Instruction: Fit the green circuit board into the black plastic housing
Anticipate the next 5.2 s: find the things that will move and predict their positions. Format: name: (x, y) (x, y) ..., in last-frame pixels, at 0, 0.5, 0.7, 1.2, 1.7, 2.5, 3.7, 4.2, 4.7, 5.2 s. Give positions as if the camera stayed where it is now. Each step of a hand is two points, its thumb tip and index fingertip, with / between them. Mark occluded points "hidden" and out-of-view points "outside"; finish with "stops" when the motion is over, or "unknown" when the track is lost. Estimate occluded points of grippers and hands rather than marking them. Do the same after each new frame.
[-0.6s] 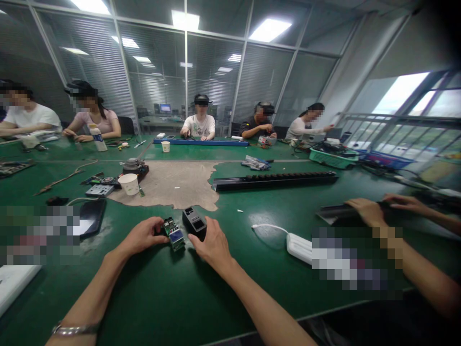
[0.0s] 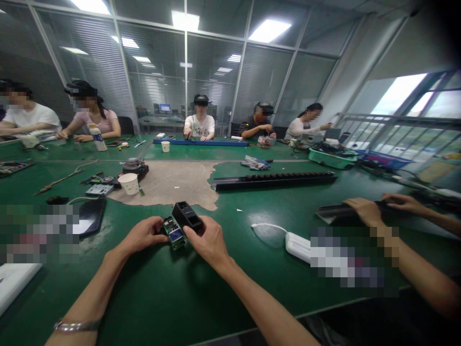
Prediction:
black plastic housing: (188, 218) (173, 223) (172, 228) (174, 231) (189, 219) (193, 222) (174, 227) (173, 230) (175, 224) (195, 221)
left hand: (168, 237)/(162, 231) (165, 236)/(162, 230) (164, 236)/(161, 230) (164, 239)/(156, 236) (165, 236)/(157, 235) (165, 232)/(157, 235) (162, 237)/(155, 236) (164, 236)/(161, 232) (166, 232)/(164, 228) (167, 231)/(166, 222)
right hand: (190, 227)/(194, 225) (170, 235)/(182, 228) (169, 241)/(180, 232) (171, 244)/(180, 234) (191, 229)/(195, 225) (194, 233)/(201, 223) (173, 241)/(182, 233) (169, 247)/(182, 235) (172, 236)/(183, 231) (194, 229)/(201, 228)

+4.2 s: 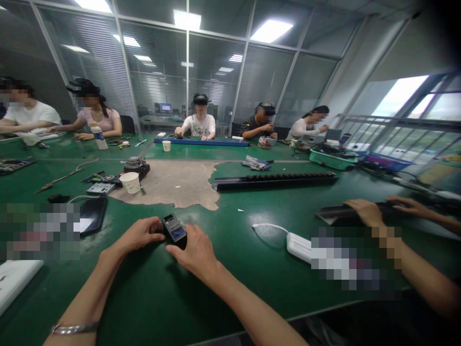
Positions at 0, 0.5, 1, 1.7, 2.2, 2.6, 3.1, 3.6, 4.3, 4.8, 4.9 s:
black plastic housing: (175, 230) (178, 224) (197, 221) (198, 223) (180, 223) (175, 226) (176, 232) (176, 225) (198, 223) stops
left hand: (166, 235)/(162, 232) (168, 231)/(165, 227) (169, 231)/(168, 222) (170, 232)/(171, 221) (170, 234)/(172, 223) (167, 236)/(169, 221) (167, 237)/(170, 222) (168, 234)/(171, 223) stops
right hand: (171, 247)/(184, 235) (174, 235)/(185, 231) (196, 229)/(202, 228) (198, 231)/(204, 227) (177, 234)/(187, 230) (173, 238)/(184, 232) (170, 246)/(185, 235) (173, 238)/(181, 233) (197, 235)/(204, 228) (199, 233)/(205, 225) (198, 231)/(202, 226)

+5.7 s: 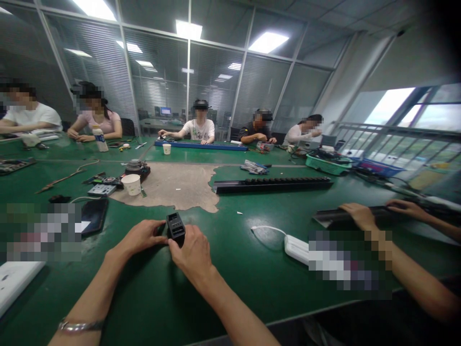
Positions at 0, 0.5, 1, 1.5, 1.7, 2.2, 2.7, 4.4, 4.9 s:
black plastic housing: (176, 228) (178, 231) (178, 227) (198, 218) (199, 222) (201, 222) (193, 218) (182, 220) (200, 220)
right hand: (174, 240)/(184, 233) (175, 241)/(186, 234) (178, 238)/(186, 231) (200, 226)/(205, 221) (201, 230)/(207, 224) (200, 231)/(211, 218) (195, 226)/(199, 222) (183, 229)/(189, 222) (201, 228)/(206, 224)

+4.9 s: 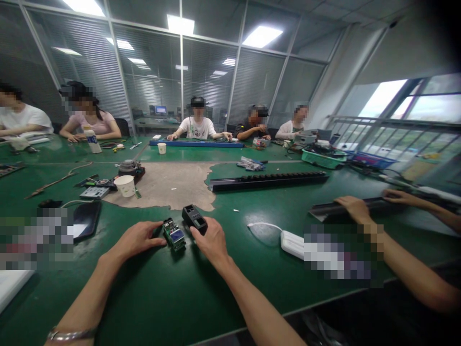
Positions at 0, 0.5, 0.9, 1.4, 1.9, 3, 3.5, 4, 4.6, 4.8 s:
black plastic housing: (194, 220) (194, 224) (195, 225) (184, 221) (175, 226) (173, 226) (193, 220) (193, 224) (194, 223) (187, 218)
right hand: (195, 228)/(201, 223) (195, 236)/(206, 220) (196, 235)/(207, 219) (187, 230)/(191, 224) (173, 236)/(182, 229) (173, 238)/(180, 231) (194, 229)/(199, 223) (193, 236)/(202, 224) (196, 230)/(199, 225) (190, 228)/(193, 224)

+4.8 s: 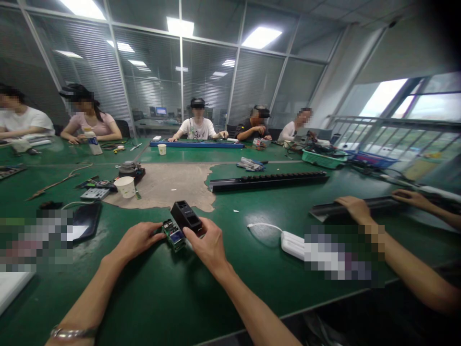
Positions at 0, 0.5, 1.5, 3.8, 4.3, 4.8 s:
black plastic housing: (187, 218) (174, 226) (174, 229) (174, 224) (173, 226) (173, 231)
right hand: (189, 228)/(193, 224) (172, 237)/(182, 231) (171, 241)/(181, 236) (170, 233)/(181, 229) (171, 237)/(181, 231) (169, 244)/(182, 234)

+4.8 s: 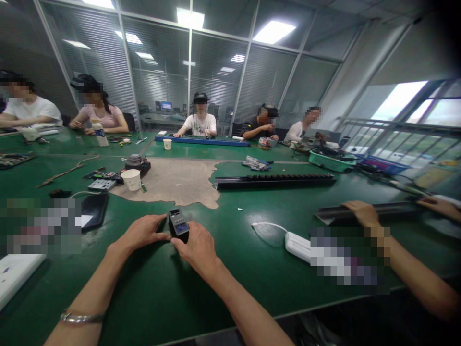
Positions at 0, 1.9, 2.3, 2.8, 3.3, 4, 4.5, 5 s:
black plastic housing: (179, 225) (199, 220) (184, 217) (177, 222) (177, 226) (191, 209) (197, 218) (198, 219)
right hand: (175, 237)/(188, 228) (201, 229)/(206, 223) (185, 224)/(191, 225) (175, 233)/(186, 228) (173, 239)/(186, 229) (190, 218)/(197, 216) (197, 227)/(204, 224) (199, 231)/(208, 220)

